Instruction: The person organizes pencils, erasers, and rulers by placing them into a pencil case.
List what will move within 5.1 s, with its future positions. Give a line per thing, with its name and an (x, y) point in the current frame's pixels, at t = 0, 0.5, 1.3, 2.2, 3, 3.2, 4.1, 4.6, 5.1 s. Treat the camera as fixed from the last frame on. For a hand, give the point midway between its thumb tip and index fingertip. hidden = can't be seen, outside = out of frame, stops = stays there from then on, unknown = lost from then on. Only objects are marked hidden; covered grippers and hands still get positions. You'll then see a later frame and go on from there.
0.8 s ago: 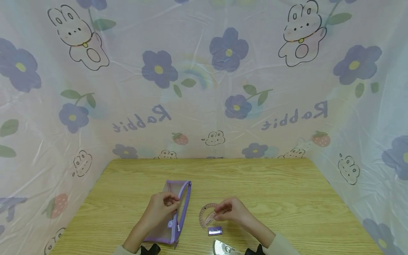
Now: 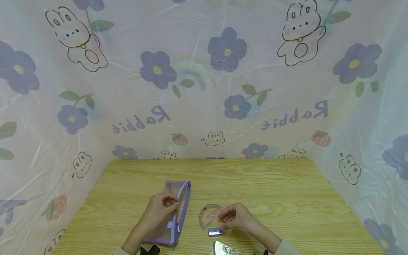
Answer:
small purple eraser: (215, 232) (215, 232) (215, 232) (215, 232) (215, 231) (214, 228) (209, 217) (207, 213) (204, 209)
right hand: (222, 226) (223, 230) (221, 234) (220, 236) (220, 233) (220, 231) (215, 220) (212, 216) (210, 213)

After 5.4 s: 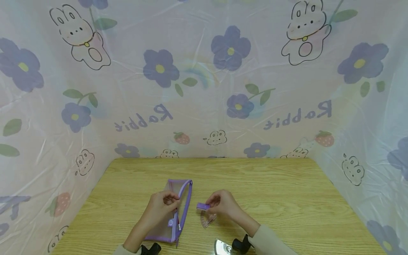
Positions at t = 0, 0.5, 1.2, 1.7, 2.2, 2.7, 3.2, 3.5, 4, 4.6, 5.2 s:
small purple eraser: (203, 207) (197, 205) (191, 205) (186, 205) (184, 205) (183, 204) (181, 205) stops
right hand: (209, 211) (202, 209) (194, 208) (190, 208) (187, 208) (185, 208) (183, 208) (183, 208) (188, 204) (193, 200) (199, 199)

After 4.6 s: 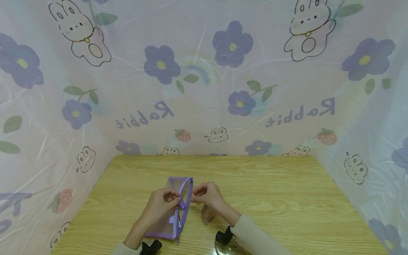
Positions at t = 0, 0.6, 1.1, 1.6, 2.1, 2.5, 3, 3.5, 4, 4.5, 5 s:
right hand: (194, 198) (200, 196) (207, 197) (213, 201) (215, 206) (215, 208) stops

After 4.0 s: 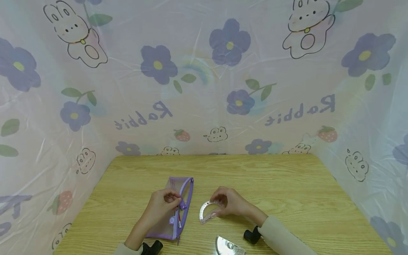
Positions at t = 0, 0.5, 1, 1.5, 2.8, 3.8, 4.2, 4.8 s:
pink translucent protractor: (211, 210) (211, 210) (211, 209) (212, 208) (211, 202) (204, 198) (199, 196) (194, 195)
right hand: (215, 210) (215, 209) (216, 209) (219, 207) (222, 197) (215, 193) (210, 192) (205, 191)

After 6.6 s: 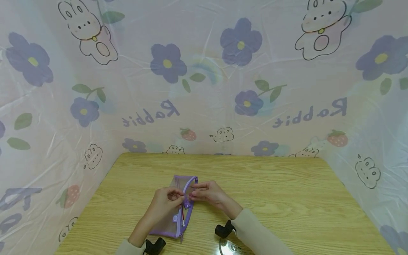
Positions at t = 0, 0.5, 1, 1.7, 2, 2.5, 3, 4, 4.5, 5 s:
right hand: (194, 191) (193, 191) (194, 187) (198, 185) (199, 185) (203, 186) (207, 189) (218, 200) (224, 210) (228, 229)

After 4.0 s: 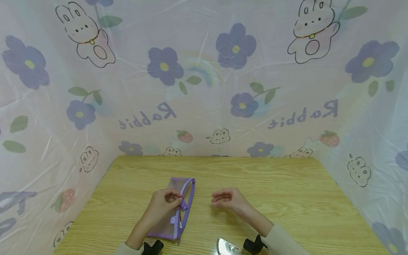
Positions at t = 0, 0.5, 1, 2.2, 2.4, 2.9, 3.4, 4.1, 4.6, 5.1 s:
right hand: (216, 201) (221, 211) (226, 230) (236, 251) (236, 252) (233, 254) stops

